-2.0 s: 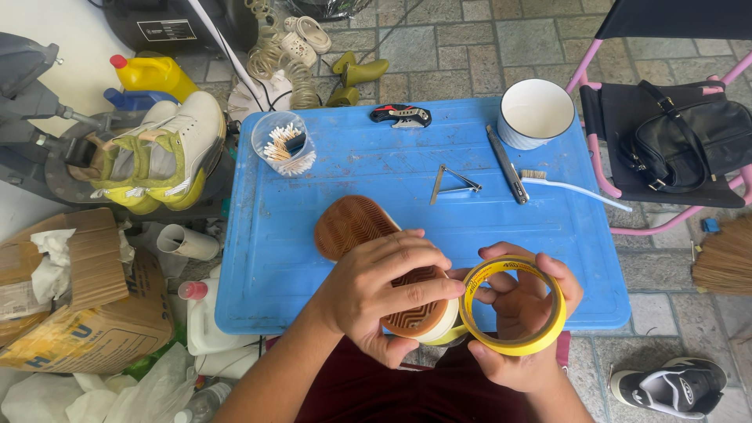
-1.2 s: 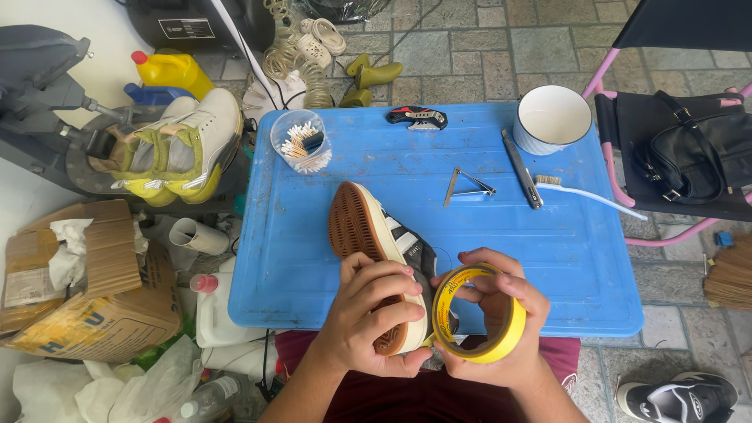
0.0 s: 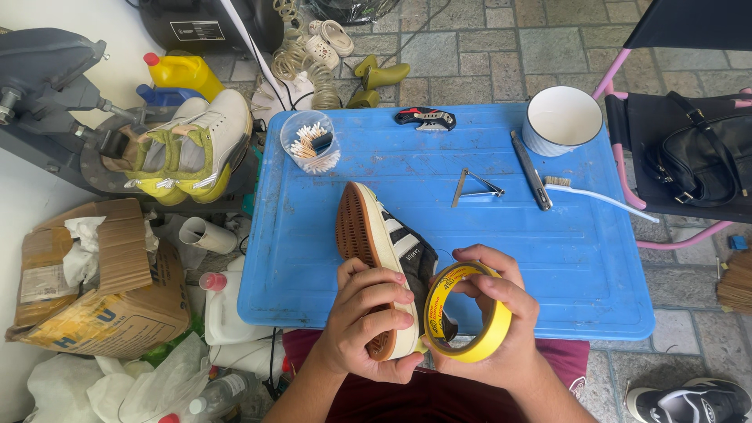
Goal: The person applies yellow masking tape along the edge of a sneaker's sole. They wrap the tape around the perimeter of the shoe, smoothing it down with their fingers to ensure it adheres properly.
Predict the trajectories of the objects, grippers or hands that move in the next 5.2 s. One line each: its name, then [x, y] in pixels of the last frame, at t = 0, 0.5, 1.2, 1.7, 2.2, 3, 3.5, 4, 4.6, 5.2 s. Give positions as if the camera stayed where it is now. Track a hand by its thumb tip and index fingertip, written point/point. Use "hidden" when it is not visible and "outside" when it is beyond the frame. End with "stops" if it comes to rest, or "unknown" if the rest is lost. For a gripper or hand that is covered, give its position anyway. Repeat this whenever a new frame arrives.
black sneaker with white stripes and brown sole: [384, 268] [384, 269] [384, 269] [386, 271] [380, 275] [406, 287] [450, 275] [445, 266] [441, 259] [445, 259]
roll of yellow masking tape: [468, 313] [468, 313] [466, 309] [467, 309] [446, 331] [412, 378] [452, 368] [454, 342] [466, 332] [477, 324]
left hand: [426, 358]/[407, 321] [425, 356]/[405, 319] [424, 359]/[407, 322] [437, 379]/[409, 328] [410, 365]/[356, 298] [372, 377]/[369, 304] [397, 342]/[402, 288] [397, 323]/[386, 270] [407, 323]/[390, 270] [405, 317]/[390, 272]
right hand: [422, 345]/[487, 280] [421, 344]/[493, 286] [422, 344]/[485, 277] [422, 347]/[485, 275] [421, 360]/[465, 307] [401, 379]/[419, 342] [445, 330]/[460, 315] [458, 292]/[467, 296] [479, 278]/[480, 282] [492, 273]/[491, 281]

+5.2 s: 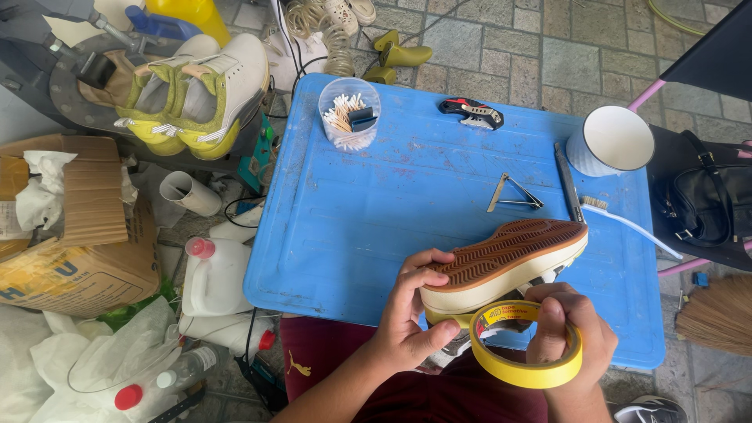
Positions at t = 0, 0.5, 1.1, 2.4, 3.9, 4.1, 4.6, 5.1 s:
roll of yellow masking tape: [525, 344] [527, 348] [518, 340] [525, 341] [510, 336] stops
left hand: [454, 328]/[443, 277] [450, 323]/[444, 284] [452, 324]/[439, 278] [453, 322]/[443, 282] [444, 315]/[426, 283] [447, 314]/[427, 283] [450, 310]/[427, 278] [455, 309]/[428, 277]
right hand: [552, 295]/[544, 301] [554, 300]/[545, 306] [543, 299]/[542, 298] [529, 310]/[522, 296] [516, 302]/[507, 290] [517, 302]/[507, 292] [518, 301]/[511, 294] [501, 309]/[518, 300]

